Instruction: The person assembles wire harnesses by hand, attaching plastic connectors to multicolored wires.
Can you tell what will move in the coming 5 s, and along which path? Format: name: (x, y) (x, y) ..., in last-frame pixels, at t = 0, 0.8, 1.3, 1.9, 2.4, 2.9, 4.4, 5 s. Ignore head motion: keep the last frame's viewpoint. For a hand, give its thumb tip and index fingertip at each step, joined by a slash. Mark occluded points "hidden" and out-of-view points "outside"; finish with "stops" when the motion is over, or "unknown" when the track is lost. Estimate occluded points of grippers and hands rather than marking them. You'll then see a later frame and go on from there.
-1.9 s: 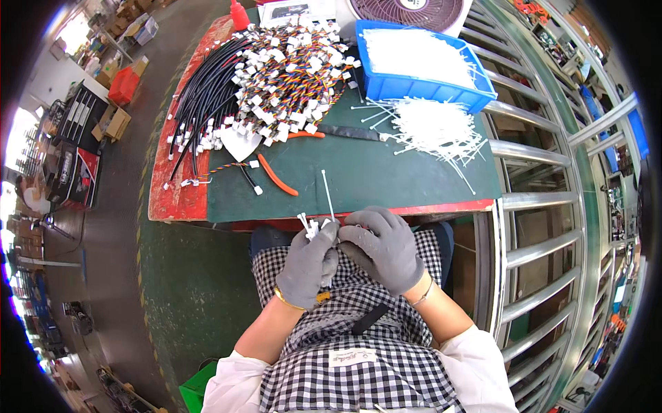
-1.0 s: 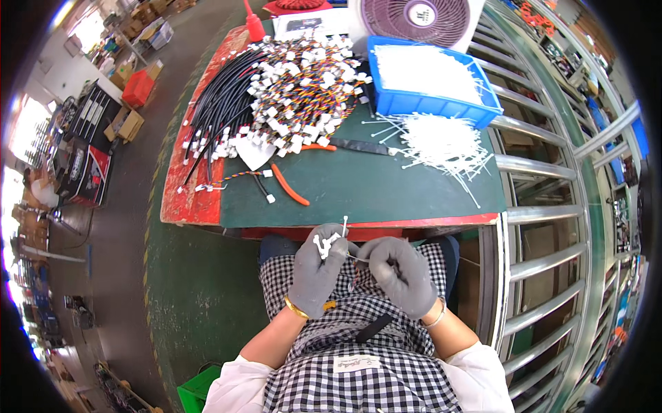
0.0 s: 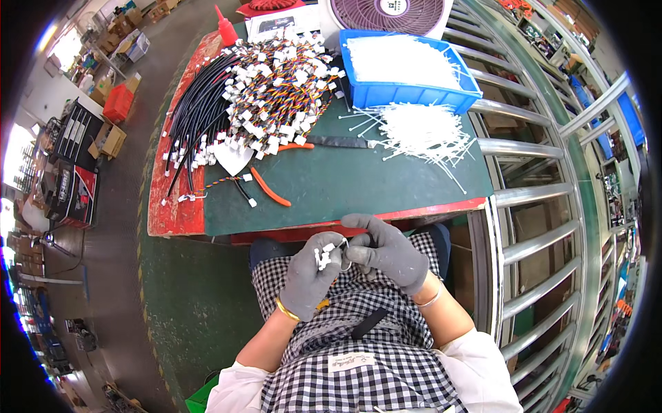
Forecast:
bunch of white zip ties: (324, 255) (324, 255) (315, 261) (257, 196) (247, 185) (265, 123) (299, 209) (297, 217)
twisted multicolored wire with white connectors: (344, 251) (341, 253) (329, 266) hidden hidden hidden (225, 204) (225, 204)
white zip tie: (346, 264) (346, 251) (352, 262) (285, 162) (279, 175) (266, 174) stops
twisted multicolored wire with white connectors: hidden hidden hidden hidden hidden hidden (337, 226) (332, 248)
left hand: (338, 254)/(339, 239) (338, 255)/(338, 245) (344, 273)/(343, 264) (257, 201)/(261, 179) (255, 190)/(263, 161) (271, 131)/(260, 117) (334, 211)/(343, 208) (320, 210)/(330, 207)
right hand: (354, 252)/(348, 225) (359, 252)/(359, 250) (374, 247)/(367, 250) (386, 195)/(385, 194) (393, 137)/(395, 130) (429, 115)/(429, 106) (341, 240)/(335, 241) (350, 274)/(349, 272)

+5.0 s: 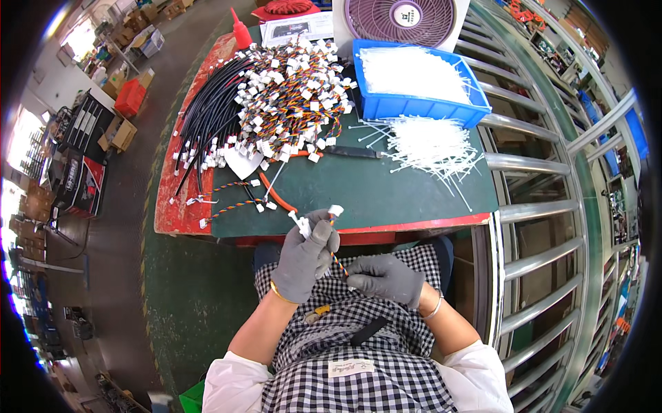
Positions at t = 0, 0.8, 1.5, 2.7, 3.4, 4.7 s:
bunch of white zip ties: (302, 224) (322, 251) (324, 253) (321, 266) (329, 273) (336, 274)
twisted multicolored wire with white connectors: (335, 256) (352, 252) (350, 254) (345, 256) (348, 259) (356, 263)
left hand: (325, 219)/(335, 215) (347, 258)/(355, 256) (345, 258)/(352, 257) (341, 263)/(342, 254) (348, 267)/(345, 255) (356, 273)/(353, 259)
right hand: (351, 282)/(350, 280) (365, 245)/(361, 240) (363, 249)/(362, 246) (410, 216)/(400, 202) (388, 232)/(385, 220) (381, 233)/(381, 216)

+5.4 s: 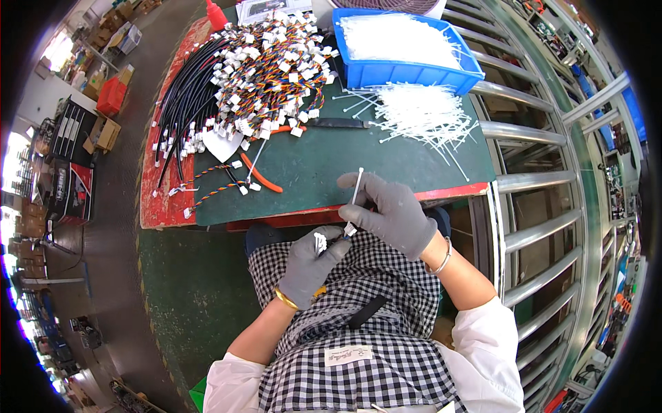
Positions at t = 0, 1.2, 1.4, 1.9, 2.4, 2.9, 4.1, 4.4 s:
bunch of white zip ties: (320, 243) (314, 231) (316, 230) (315, 229) (324, 229) (324, 215) (318, 226) (336, 242)
twisted multicolored wire with white connectors: (344, 236) (346, 238) (348, 240) (352, 246) (356, 252) (360, 245) (344, 222) hidden
white zip tie: (356, 192) (364, 202) (358, 204) (357, 200) (356, 204) (337, 191) (344, 219) (337, 228)
left hand: (348, 246)/(345, 234) (344, 233)/(348, 227) (347, 232)/(351, 225) (347, 229)/(349, 220) (357, 233)/(361, 220) (353, 218)/(359, 209) (342, 228)/(344, 215) (337, 244)/(332, 227)
right hand: (349, 214)/(349, 186) (353, 225)/(358, 216) (347, 226)/(353, 216) (349, 223)/(357, 217) (356, 225)/(359, 216) (373, 233)/(370, 219) (352, 232)/(351, 210) (342, 238)/(340, 224)

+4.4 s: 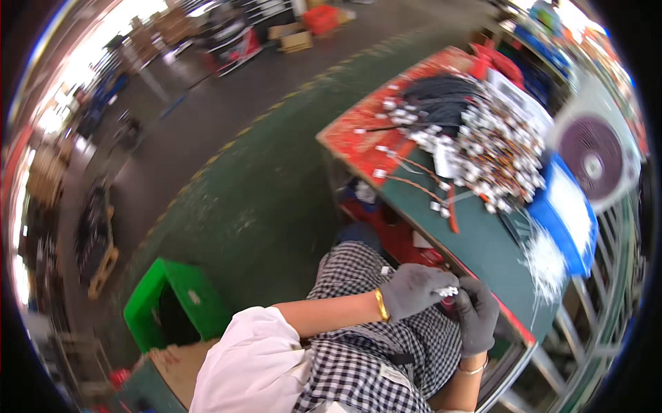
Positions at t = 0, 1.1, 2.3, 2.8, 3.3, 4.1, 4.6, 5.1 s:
bunch of white zip ties: (447, 292) (412, 297) hidden (499, 77) (490, 93) (425, 263) (425, 252) (434, 279)
white zip tie: (461, 284) (432, 289) hidden hidden hidden hidden hidden hidden
twisted multicolored wire with white connectors: hidden hidden hidden hidden hidden (476, 285) (456, 290) (451, 290)
left hand: (445, 294)/(455, 281) (413, 306)/(423, 290) (470, 179)/(474, 168) (515, 105)/(503, 116) (505, 126)/(500, 122) (442, 280)/(446, 275) (440, 270)/(446, 260) (450, 297)/(445, 295)
right hand: (459, 293)/(464, 283) (456, 270)/(451, 277) (507, 298)/(505, 297) (501, 310)/(497, 308) (483, 306)/(481, 304) (465, 289)/(461, 279) (472, 308)/(468, 303) (467, 315)/(483, 296)

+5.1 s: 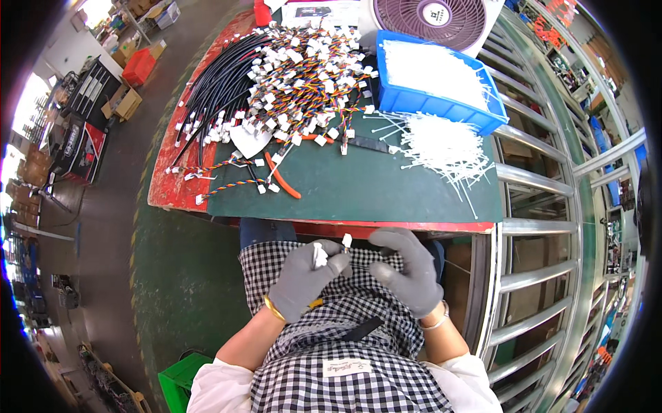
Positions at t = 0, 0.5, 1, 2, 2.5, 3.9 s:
bunch of white zip ties: (319, 254) (338, 270) (316, 256) (321, 261) (327, 267) (298, 248)
twisted multicolored wire with white connectors: (345, 251) (358, 258) (342, 275) (343, 260) (348, 270) hidden
white zip tie: hidden (349, 265) (384, 245) (383, 242) (370, 255) (322, 218)
left hand: (347, 260)/(346, 258) (355, 273)/(353, 264) (344, 263)/(347, 263) (346, 269)/(347, 275) (348, 279)/(345, 282) (325, 250)/(325, 239)
right hand: (373, 271)/(381, 238) (370, 258)/(368, 250) (409, 243)/(416, 240) (414, 233)/(414, 227) (384, 249)/(385, 239) (322, 240)/(326, 227)

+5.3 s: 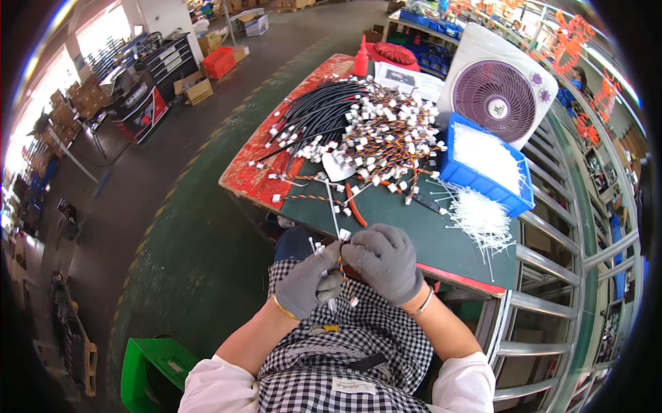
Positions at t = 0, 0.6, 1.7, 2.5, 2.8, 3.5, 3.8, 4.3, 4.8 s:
bunch of white zip ties: (318, 248) (355, 263) (364, 281) (375, 293) (370, 290) (369, 287) (372, 296) (346, 263) (313, 193)
twisted multicolored wire with white connectors: (343, 271) (381, 269) (379, 277) (380, 271) hidden hidden hidden (363, 248) hidden
white zip tie: (333, 209) (383, 271) (385, 278) hidden hidden (390, 289) (396, 291) (377, 265) (335, 210)
left hand: (336, 247)/(351, 256) (380, 270)/(387, 258) (376, 280)/(382, 269) (380, 287)/(387, 273) (375, 288)/(381, 274) (389, 298)/(388, 282) (389, 299)/(389, 285) (354, 255)/(365, 239) (309, 197)/(327, 179)
right hand: (358, 261)/(351, 250) (387, 306)/(391, 298) (396, 277)/(401, 265) (398, 278)/(404, 267) (389, 283)/(390, 274) (403, 277)/(400, 280) (409, 277)/(403, 285) (413, 254)/(401, 261) (424, 189)/(428, 188)

